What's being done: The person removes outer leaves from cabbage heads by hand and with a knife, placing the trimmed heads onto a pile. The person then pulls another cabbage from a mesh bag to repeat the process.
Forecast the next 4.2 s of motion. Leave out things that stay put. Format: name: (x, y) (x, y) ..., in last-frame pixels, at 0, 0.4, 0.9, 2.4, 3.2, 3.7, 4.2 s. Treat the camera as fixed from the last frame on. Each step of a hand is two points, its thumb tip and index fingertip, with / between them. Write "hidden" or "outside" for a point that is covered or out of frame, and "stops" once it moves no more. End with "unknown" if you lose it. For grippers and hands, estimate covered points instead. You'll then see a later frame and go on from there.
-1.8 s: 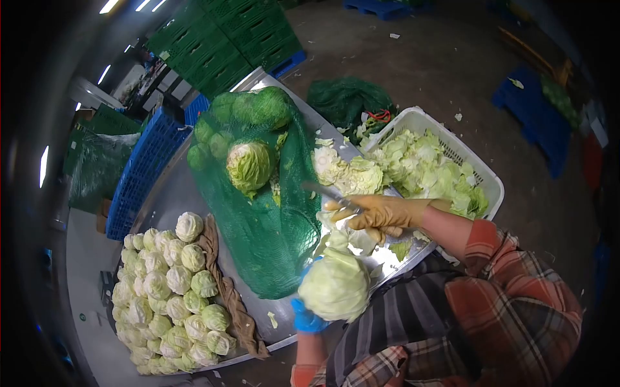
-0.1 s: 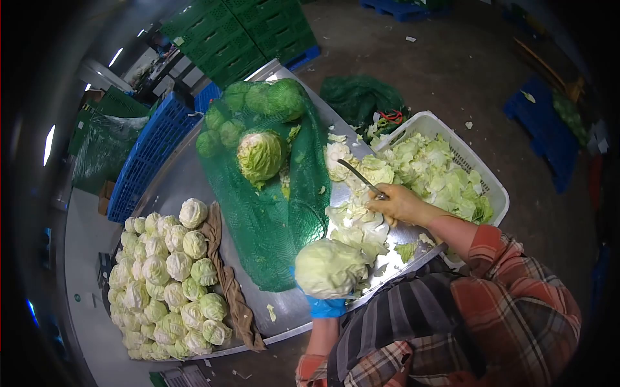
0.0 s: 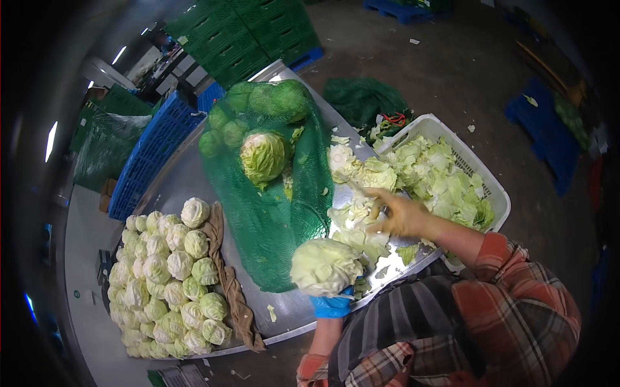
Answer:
pale cabbage head: (325, 267) (327, 284) (328, 270) (307, 274) (308, 267) (307, 269) (328, 260)
knife: (368, 196) (345, 210) (353, 277) (341, 229) (351, 230) (344, 244) (337, 254)
left hand: (333, 270)/(330, 253) (329, 273)/(330, 258) (289, 270)/(316, 252) (286, 275)/(304, 250) (325, 276)/(286, 264) (336, 271)/(291, 267) (360, 264)/(311, 259)
right hand: (367, 233)/(364, 203) (355, 246)/(342, 239) (366, 273)/(351, 237) (360, 256)/(342, 230) (359, 252)/(352, 238) (351, 256)/(346, 233) (349, 263)/(347, 234)

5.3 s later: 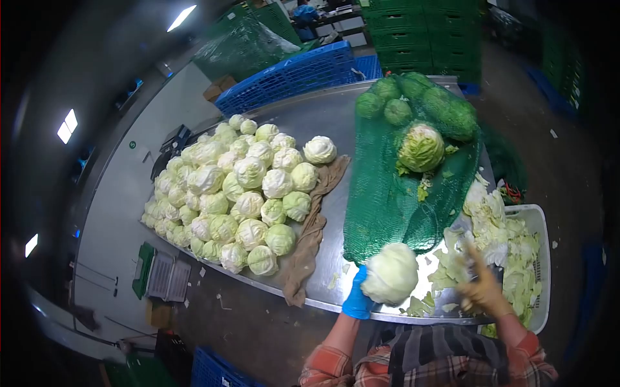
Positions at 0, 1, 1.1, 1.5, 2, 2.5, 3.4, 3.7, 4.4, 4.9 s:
pale cabbage head: (390, 273) (239, 220) (221, 209) (240, 167) (289, 143) (296, 150) stops
knife: (469, 266) (445, 238) (446, 240) (437, 247) (454, 250) (467, 250) (537, 225) (531, 234) (520, 248) (534, 246)
leafy green cabbage head: (420, 148) (420, 148) (420, 148) (420, 148) (420, 148) (420, 148) (406, 150) (407, 149) (407, 156) (462, 178)
heap of loose cabbage leaves: (480, 232) (480, 232) (480, 232) (480, 232) (480, 232) (491, 230) (505, 228) (512, 242) stops
left hand: (363, 266)/(382, 260) (225, 219)/(226, 217) (217, 209)/(212, 212) (234, 168)/(225, 165) (300, 149)/(287, 131) (412, 177)/(411, 186) (388, 127)/(388, 128) (393, 121)/(392, 120) (391, 140)/(383, 138) (433, 159)/(425, 151)
right hand: (464, 280)/(473, 247) (432, 251)/(432, 257) (433, 255)/(433, 262) (426, 260)/(427, 264) (437, 261)/(436, 267) (463, 260)/(459, 268) (525, 227)/(526, 228) (497, 266)/(491, 269) (518, 242)/(518, 248) (531, 252)/(530, 257)

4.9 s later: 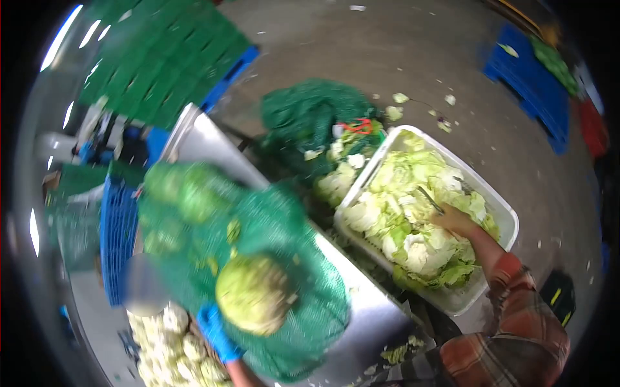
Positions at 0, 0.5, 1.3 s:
knife: (432, 202) (358, 287) (349, 381)
leafy green cabbage head: (254, 293) (345, 355) outside
left hand: (215, 307)/(206, 296) (366, 372)/(344, 371) outside
right hand: (431, 222)/(436, 213) (377, 316)/(372, 285) outside/(359, 381)

